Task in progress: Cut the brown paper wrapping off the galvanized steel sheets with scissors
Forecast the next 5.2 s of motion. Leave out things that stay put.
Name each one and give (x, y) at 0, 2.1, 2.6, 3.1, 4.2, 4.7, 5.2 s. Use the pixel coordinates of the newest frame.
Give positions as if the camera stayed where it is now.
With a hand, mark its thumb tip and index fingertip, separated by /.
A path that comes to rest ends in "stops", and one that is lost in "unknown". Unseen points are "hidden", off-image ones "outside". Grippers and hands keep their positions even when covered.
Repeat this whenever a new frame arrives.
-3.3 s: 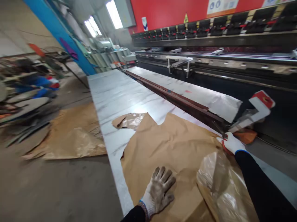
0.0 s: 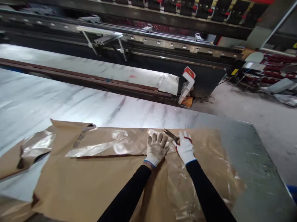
torn brown wrapping paper sheet: (130, 173) (113, 200) (104, 193) (84, 209) (100, 198) (106, 196) (109, 210)
red-handled scissors: (175, 139) (192, 198) (182, 190) (175, 212) hidden outside outside
left hand: (167, 146)/(166, 138) outside outside (145, 181)/(147, 169) (168, 201)/(166, 187) outside/(166, 215) (174, 220)/(175, 220)
right hand: (176, 142)/(179, 137) (190, 210)/(192, 196) (184, 198)/(181, 188) (180, 210)/(173, 207) unknown

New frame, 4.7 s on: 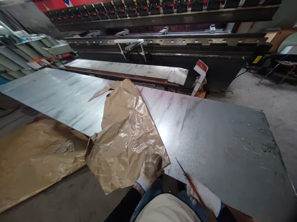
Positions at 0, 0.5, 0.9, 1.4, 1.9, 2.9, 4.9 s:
torn brown wrapping paper sheet: (126, 136) (127, 137) (127, 138) (125, 138) (125, 140) (121, 144) (123, 141)
red-handled scissors: (188, 179) (182, 176) (178, 166) (175, 165) (174, 163) (171, 166) hidden
left hand: (161, 170)/(161, 159) (164, 156)/(165, 157) (165, 158)/(166, 156) (168, 154)/(166, 156) (168, 157)/(166, 159) (160, 165)/(161, 169) (155, 166)/(156, 170)
right hand: (186, 178)/(184, 183) (192, 170)/(180, 182) (182, 159)/(171, 165) (182, 158)/(169, 167) (181, 156)/(170, 165) (177, 157)/(168, 173) unknown

